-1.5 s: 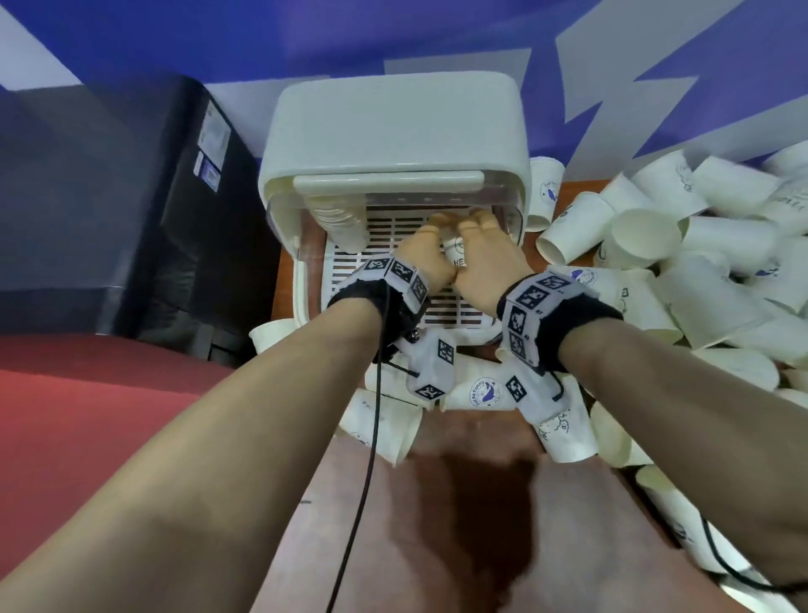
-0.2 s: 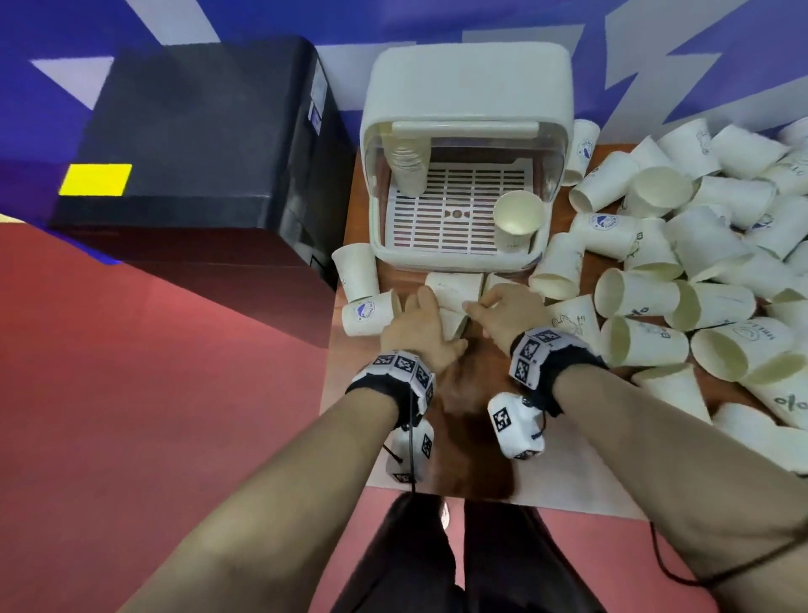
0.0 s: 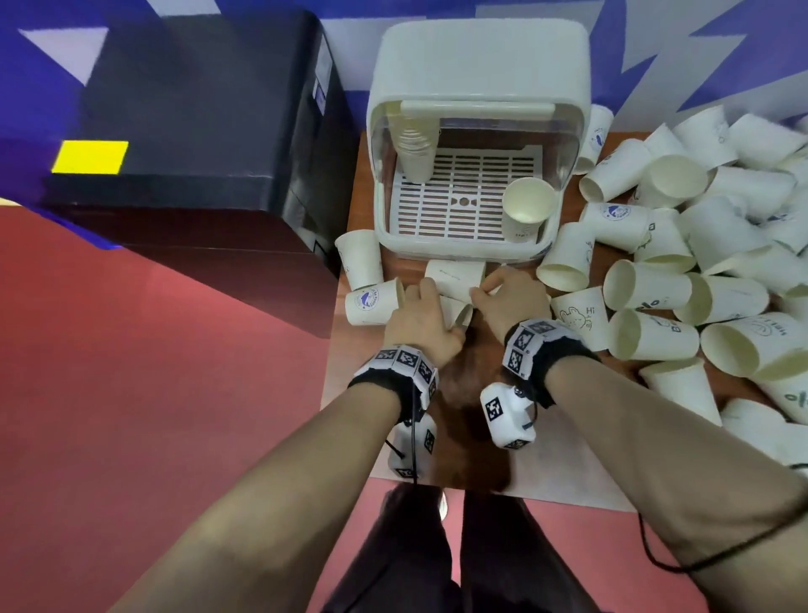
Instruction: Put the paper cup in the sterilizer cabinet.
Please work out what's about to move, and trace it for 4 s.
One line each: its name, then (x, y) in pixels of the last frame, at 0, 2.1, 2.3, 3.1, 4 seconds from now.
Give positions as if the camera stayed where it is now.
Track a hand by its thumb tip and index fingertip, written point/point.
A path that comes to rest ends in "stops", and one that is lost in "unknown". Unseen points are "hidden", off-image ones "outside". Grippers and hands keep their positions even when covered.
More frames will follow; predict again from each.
white paper cup: (453, 312) hidden hidden (544, 201) hidden
white paper cup: (505, 276) (657, 179) (656, 185) (559, 195) (532, 202)
right hand: (474, 286)/(482, 287) (722, 162)/(714, 164) (715, 166)/(708, 167) (599, 190)/(601, 192) (541, 266)/(538, 274)

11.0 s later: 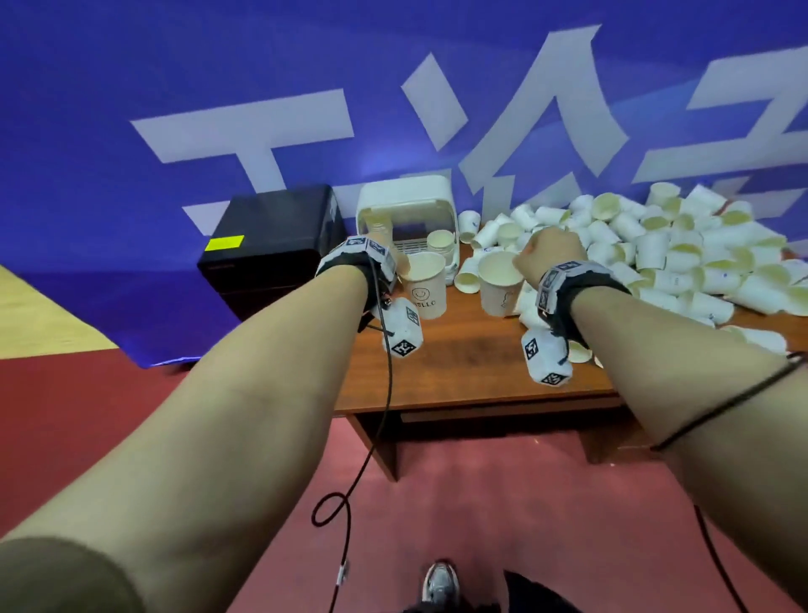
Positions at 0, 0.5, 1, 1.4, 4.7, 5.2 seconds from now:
paper cup with HELLO smiley: hidden (414, 221) (425, 231) (434, 225) (440, 238) (440, 238)
paper cup with line drawing: (500, 283) (476, 219) (477, 220) (484, 211) hidden hidden
right hand: (529, 258)/(533, 262) (508, 188)/(514, 194) (502, 204)/(511, 205) (501, 206)/(505, 203) unknown

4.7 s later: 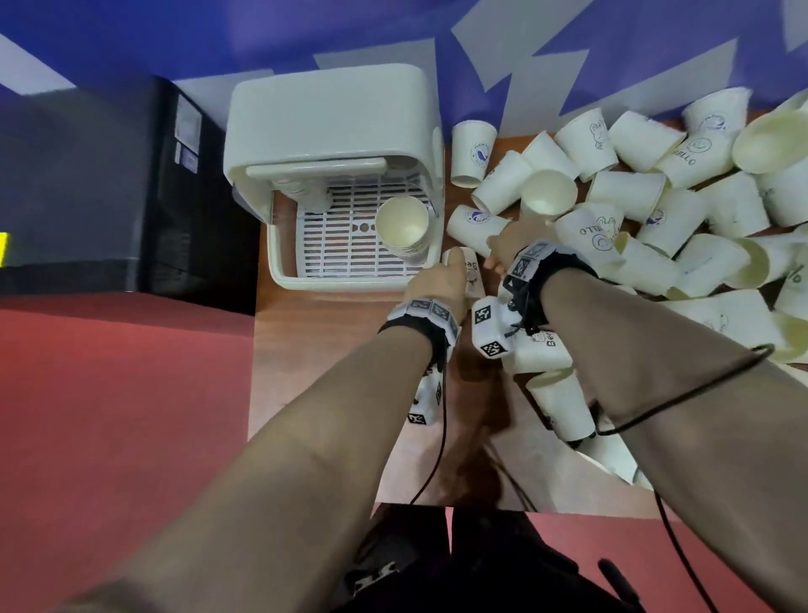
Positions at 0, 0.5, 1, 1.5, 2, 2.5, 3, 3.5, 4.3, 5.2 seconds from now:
white printed paper cup: (465, 270) (469, 307) (390, 286) (336, 371) (378, 265) (393, 232) (392, 229) (392, 229) hidden hidden
paper cup with blue logo: hidden (489, 221) (518, 241) (479, 347) (517, 263) (512, 247) (467, 214) (410, 229) (401, 219) (401, 219)
left hand: (454, 288)/(450, 266) (445, 295)/(432, 299) (347, 292)/(331, 300) (272, 404)/(261, 401) (331, 299)/(318, 272) (364, 240)/(359, 261) (355, 235)/(347, 258) (326, 282)/(320, 306) (325, 275)/(316, 290) (463, 353)/(468, 366)

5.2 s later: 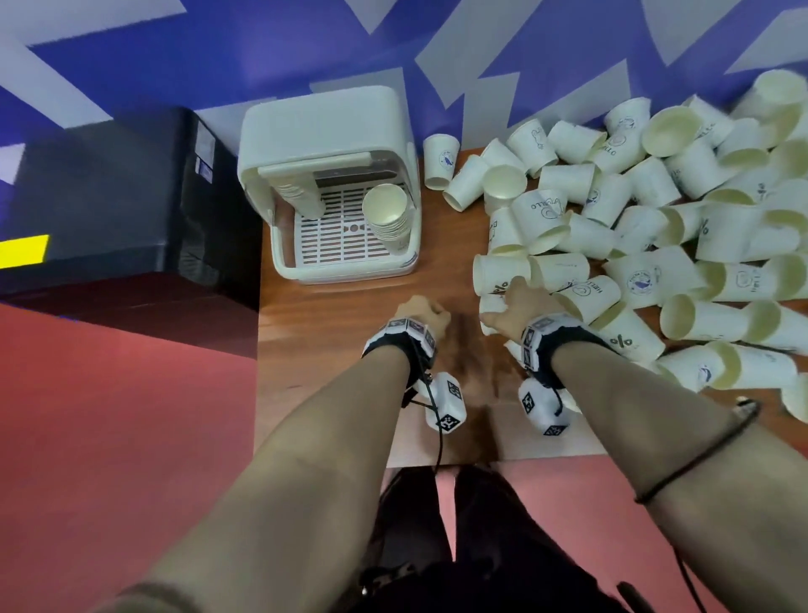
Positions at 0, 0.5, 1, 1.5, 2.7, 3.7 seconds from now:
white printed paper cup: (501, 274) (505, 274) (441, 288) (326, 278) (337, 241) (336, 241)
paper cup with black lettering: (500, 313) (502, 309) (501, 300) (406, 275) (389, 257) (381, 209)
left hand: (446, 313)/(451, 325) (494, 287)/(488, 298) (435, 295)/(441, 297) (315, 293)/(326, 304) (320, 245)/(327, 259) (299, 267)/(308, 273)
right hand: (488, 311)/(514, 299) (493, 310)/(517, 294) (524, 287)/(533, 284) (429, 264)/(431, 267) (388, 226)/(398, 223) (366, 224)/(356, 224)

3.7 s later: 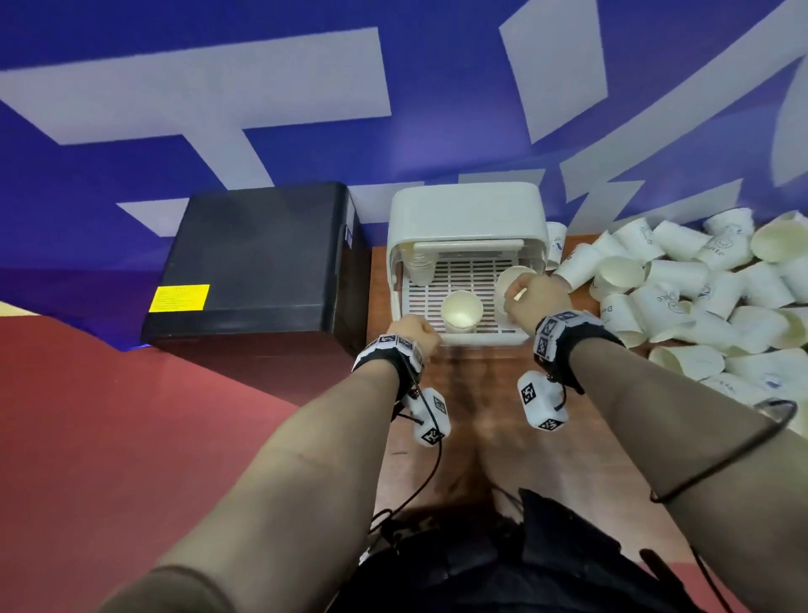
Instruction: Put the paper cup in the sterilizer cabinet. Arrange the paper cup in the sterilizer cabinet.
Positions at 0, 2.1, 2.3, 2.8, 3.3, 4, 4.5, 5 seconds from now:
white paper cup: hidden (712, 370) (662, 325) (463, 294) (458, 291) (466, 307) hidden hidden
white paper cup: hidden outside (795, 349) (556, 304) (544, 288) (522, 283) (522, 283) hidden
left hand: (436, 336)/(440, 342) (700, 349)/(727, 347) (646, 325)/(633, 317) (452, 302)/(444, 300) (457, 307)/(447, 306) (478, 294)/(459, 288) (494, 299)/(482, 278) (519, 316)/(506, 279)
right hand: (513, 303)/(508, 303) outside outside (588, 304)/(587, 295) (572, 288)/(571, 280) (557, 273)/(556, 276) (543, 285)/(551, 292) (517, 320)/(522, 304)

